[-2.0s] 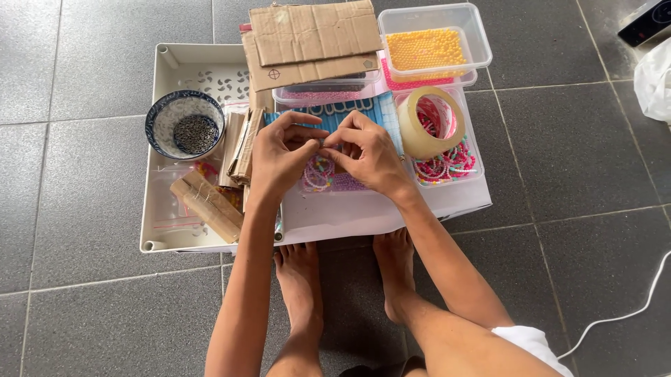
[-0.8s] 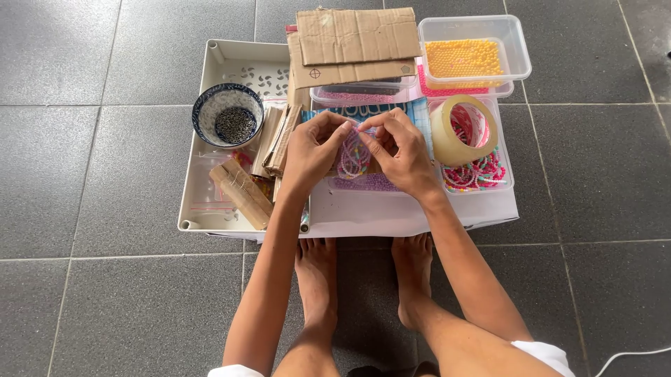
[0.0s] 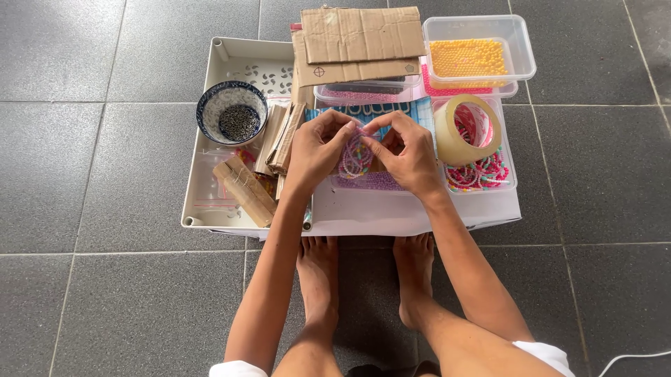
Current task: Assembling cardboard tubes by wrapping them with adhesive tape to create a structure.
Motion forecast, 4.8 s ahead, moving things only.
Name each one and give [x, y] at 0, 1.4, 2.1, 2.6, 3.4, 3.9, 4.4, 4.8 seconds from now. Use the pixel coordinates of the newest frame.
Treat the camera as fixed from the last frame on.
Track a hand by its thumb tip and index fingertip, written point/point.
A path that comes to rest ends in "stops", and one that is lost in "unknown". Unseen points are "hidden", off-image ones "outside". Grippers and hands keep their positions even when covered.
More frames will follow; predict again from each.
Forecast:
right hand: [364, 138]/[366, 131] [361, 149]/[356, 145] [357, 151]/[353, 146] [359, 151]/[367, 136] [360, 145]/[357, 139] [361, 148]/[361, 146] [360, 149]/[359, 145] [366, 152]/[364, 146]

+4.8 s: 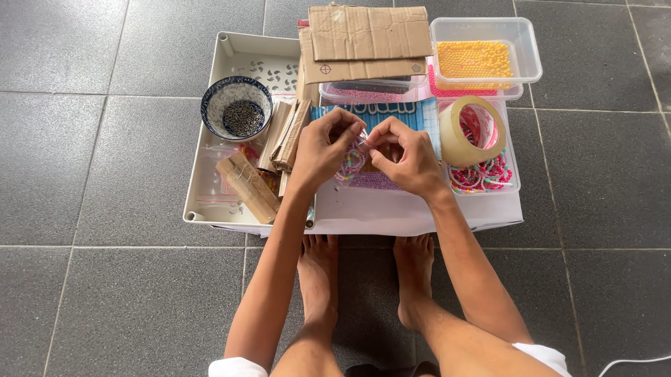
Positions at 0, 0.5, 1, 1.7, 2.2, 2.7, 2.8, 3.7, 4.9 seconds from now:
small clear bag of bead bracelets: [352, 159] [354, 158] [353, 158] [353, 159] [352, 158] [357, 156] [358, 157] hidden [369, 144]
left hand: [359, 126]/[363, 128] [359, 125]/[363, 129] [358, 126]/[363, 129] [357, 123]/[363, 126] [357, 124]/[363, 126] [359, 124]/[366, 126] [360, 124]/[366, 126] [369, 137]/[365, 138] [366, 129]/[371, 128]

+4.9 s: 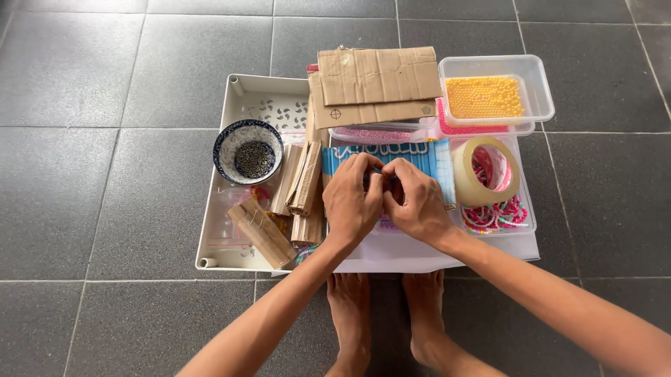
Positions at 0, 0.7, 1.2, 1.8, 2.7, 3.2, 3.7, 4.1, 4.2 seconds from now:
small clear bag of bead bracelets: [377, 185] [375, 199] [371, 199] [376, 192] stops
left hand: [374, 171]/[380, 169] [378, 173]/[377, 165] [379, 169]/[382, 165] [382, 161]/[387, 153] [386, 164]/[392, 158] [387, 163]/[393, 159] [384, 162]/[392, 159] stops
right hand: [384, 186]/[382, 181] [388, 184]/[385, 176] [392, 185]/[390, 176] [391, 179]/[386, 169] [396, 186]/[394, 178] [400, 187]/[395, 181] [399, 186]/[390, 181] [397, 181]/[387, 178] [398, 180]/[389, 178]

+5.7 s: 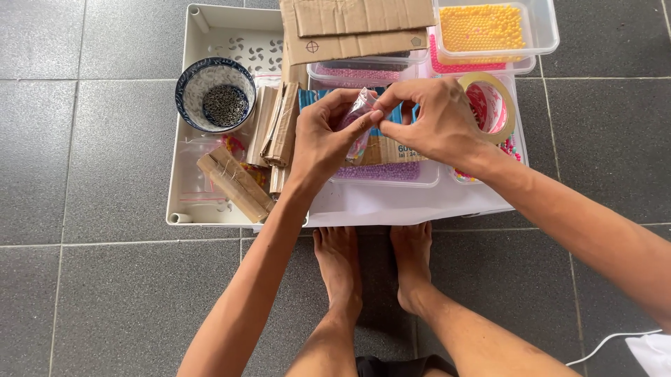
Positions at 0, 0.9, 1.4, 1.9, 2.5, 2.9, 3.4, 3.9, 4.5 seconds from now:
left hand: [381, 116]/[372, 92] [373, 111]/[374, 100] [368, 104]/[366, 86] [362, 107]/[363, 85] [367, 103]/[367, 81] [366, 106]/[367, 85] [368, 119]/[365, 87] [366, 109]/[358, 85] [357, 109]/[362, 85]
right hand: [387, 121]/[379, 115] [382, 130]/[366, 126] [377, 117]/[380, 93] [374, 120]/[381, 84] [373, 116]/[380, 111] [377, 121]/[381, 114] [375, 126]/[380, 123] [379, 108]/[386, 102] [379, 111]/[376, 89]

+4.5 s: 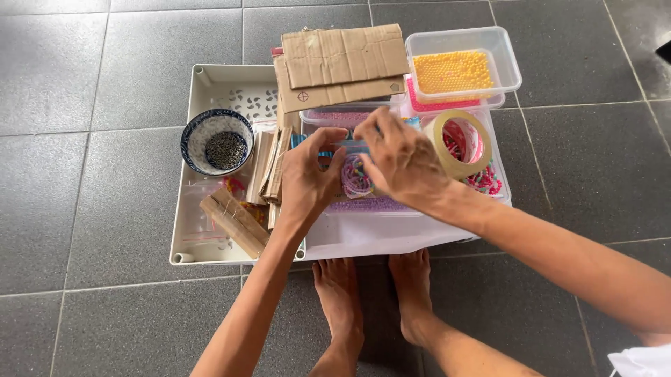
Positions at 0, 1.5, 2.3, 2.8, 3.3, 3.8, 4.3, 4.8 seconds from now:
left hand: [344, 150]/[347, 130] [328, 169]/[313, 122] [335, 168]/[329, 137] [326, 170]/[317, 168] [341, 170]/[328, 159] [332, 175]/[320, 180] [330, 167]/[315, 172] [329, 156]/[312, 156]
right hand: [364, 150]/[360, 133] [345, 167]/[356, 151] stops

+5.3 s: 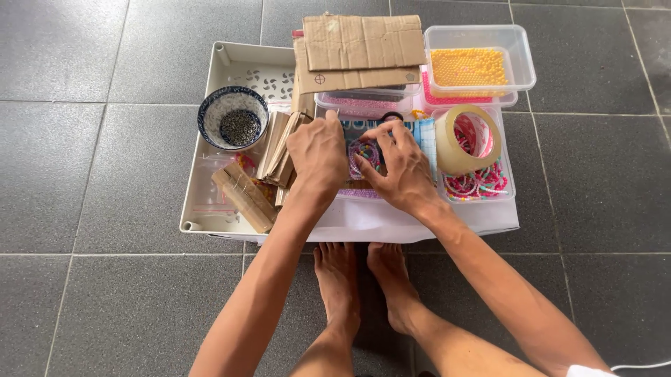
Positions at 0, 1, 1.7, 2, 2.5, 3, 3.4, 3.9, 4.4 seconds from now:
blue-printed cardboard sheet: [367, 154] [372, 159] [376, 158] [375, 155] [375, 157] [376, 158] [378, 158] [384, 157] [386, 154]
left hand: [337, 138]/[329, 130] [339, 144]/[336, 141] [338, 130]/[342, 125] [352, 140]/[350, 127] [358, 143]/[359, 122] [361, 148]/[358, 128] [346, 138]/[354, 118] [346, 144]/[347, 124] [360, 138]/[355, 116]
right hand: [355, 158]/[363, 144] [359, 154]/[359, 141] [355, 163]/[353, 147] [361, 163]/[360, 158] [374, 154]/[372, 143] [364, 162]/[369, 152] [358, 169]/[368, 156] [344, 177]/[369, 161] [372, 164]/[375, 155]

